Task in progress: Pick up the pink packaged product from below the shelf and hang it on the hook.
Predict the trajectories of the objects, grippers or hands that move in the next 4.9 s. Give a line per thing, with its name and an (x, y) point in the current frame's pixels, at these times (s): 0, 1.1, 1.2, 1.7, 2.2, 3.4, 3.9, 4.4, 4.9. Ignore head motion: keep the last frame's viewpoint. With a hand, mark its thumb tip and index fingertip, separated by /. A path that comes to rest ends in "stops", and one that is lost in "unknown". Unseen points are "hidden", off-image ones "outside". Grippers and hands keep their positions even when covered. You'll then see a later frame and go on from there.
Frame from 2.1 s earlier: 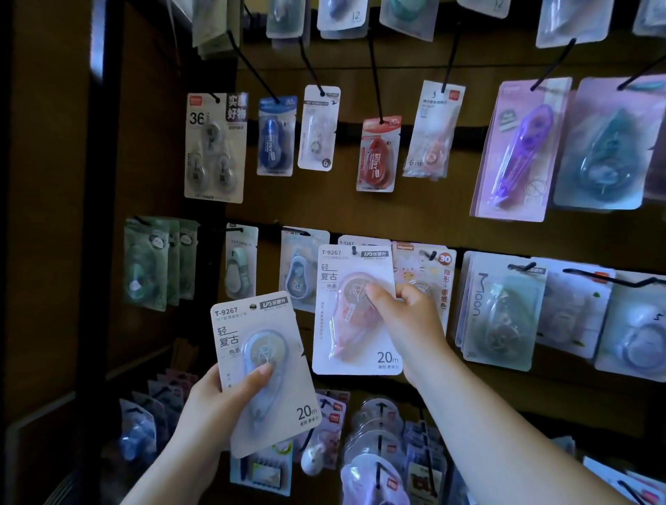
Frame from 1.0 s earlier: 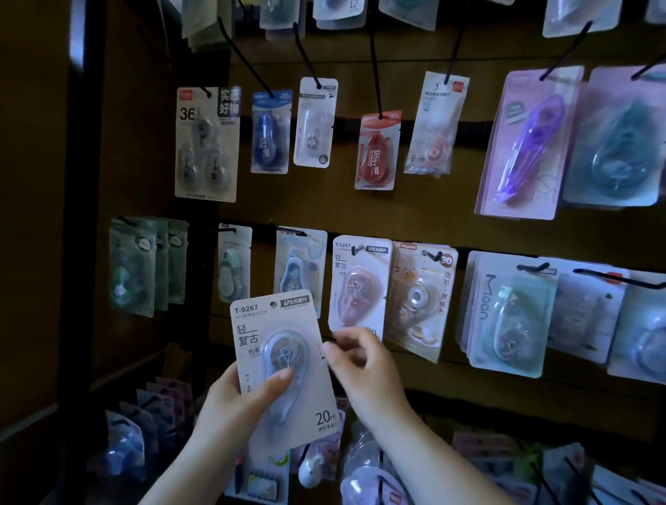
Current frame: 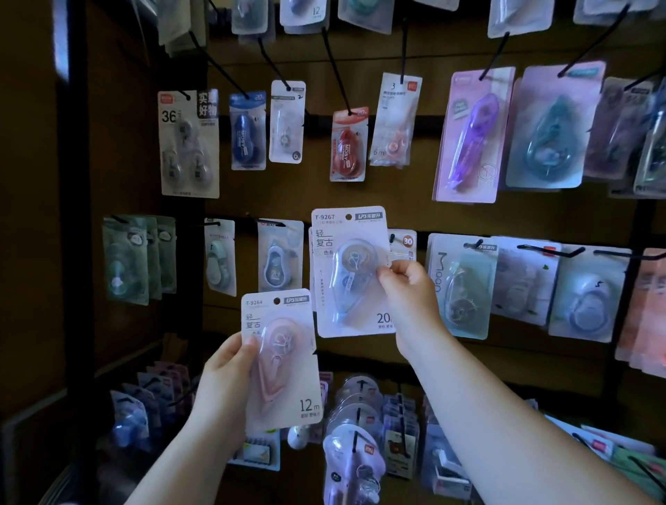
blue 20m correction tape on white card: (352, 272) (327, 281) (325, 282) (322, 286) (328, 274) hidden hidden hidden hidden
pink 12m correction tape on white card: (281, 359) (249, 371) (248, 371) (246, 372) (252, 369) (317, 283) (322, 281) (331, 273) (328, 271)
left hand: (257, 333)/(277, 338) (220, 345)/(242, 348) (220, 345)/(241, 347) (217, 345)/(239, 348) (224, 342)/(244, 344) (303, 285)/(282, 260) (314, 294)/(293, 265) (325, 287)/(298, 258) (290, 346)/(271, 316)
right hand: (379, 264)/(382, 270) (352, 274)/(353, 276) (353, 278)/(356, 280) (349, 278)/(349, 283) (348, 274)/(349, 279) (334, 238)/(334, 250) (340, 240)/(339, 259) (340, 239)/(347, 246) (352, 311)/(351, 292)

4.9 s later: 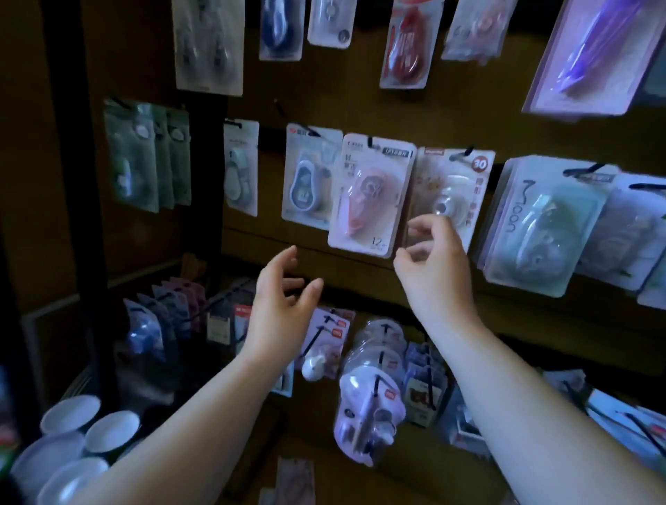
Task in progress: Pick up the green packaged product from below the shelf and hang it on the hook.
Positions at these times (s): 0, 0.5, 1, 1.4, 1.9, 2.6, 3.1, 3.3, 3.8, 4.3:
pink cartoon correction tape package: (296, 484) (296, 484) (296, 484) (288, 494) (293, 494) (297, 499) outside outside (403, 407) (460, 281)
green 12m correction tape on white card: (267, 498) (267, 498) (267, 498) outside outside outside outside outside outside (430, 366)
left hand: (316, 276)/(297, 240) outside/(270, 501) outside outside outside outside outside outside (357, 431)/(368, 425) (383, 300)/(395, 305)
right hand: (398, 243)/(399, 220) outside outside outside outside outside outside outside (435, 399)/(433, 413) (486, 276)/(485, 282)

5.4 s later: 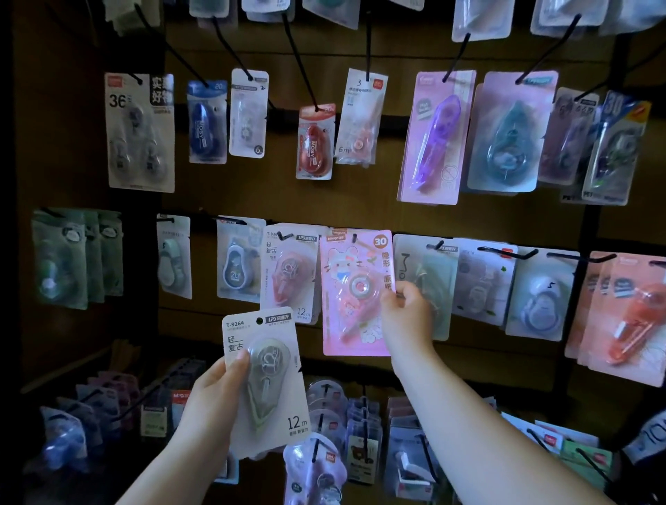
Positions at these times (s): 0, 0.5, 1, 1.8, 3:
pink cartoon correction tape package: (358, 293) (353, 281) (350, 270) stops
green 12m correction tape on white card: (265, 380) (254, 361) (276, 339) (273, 286) (283, 276)
left hand: (247, 345)/(269, 352) (236, 330)/(259, 337) (257, 308)/(282, 315) (252, 302)/(240, 281) (268, 289)/(246, 271)
right hand: (390, 288)/(377, 285) (380, 289)/(377, 284) (304, 278)/(307, 270) (295, 244)/(287, 243) (305, 253)/(312, 242)

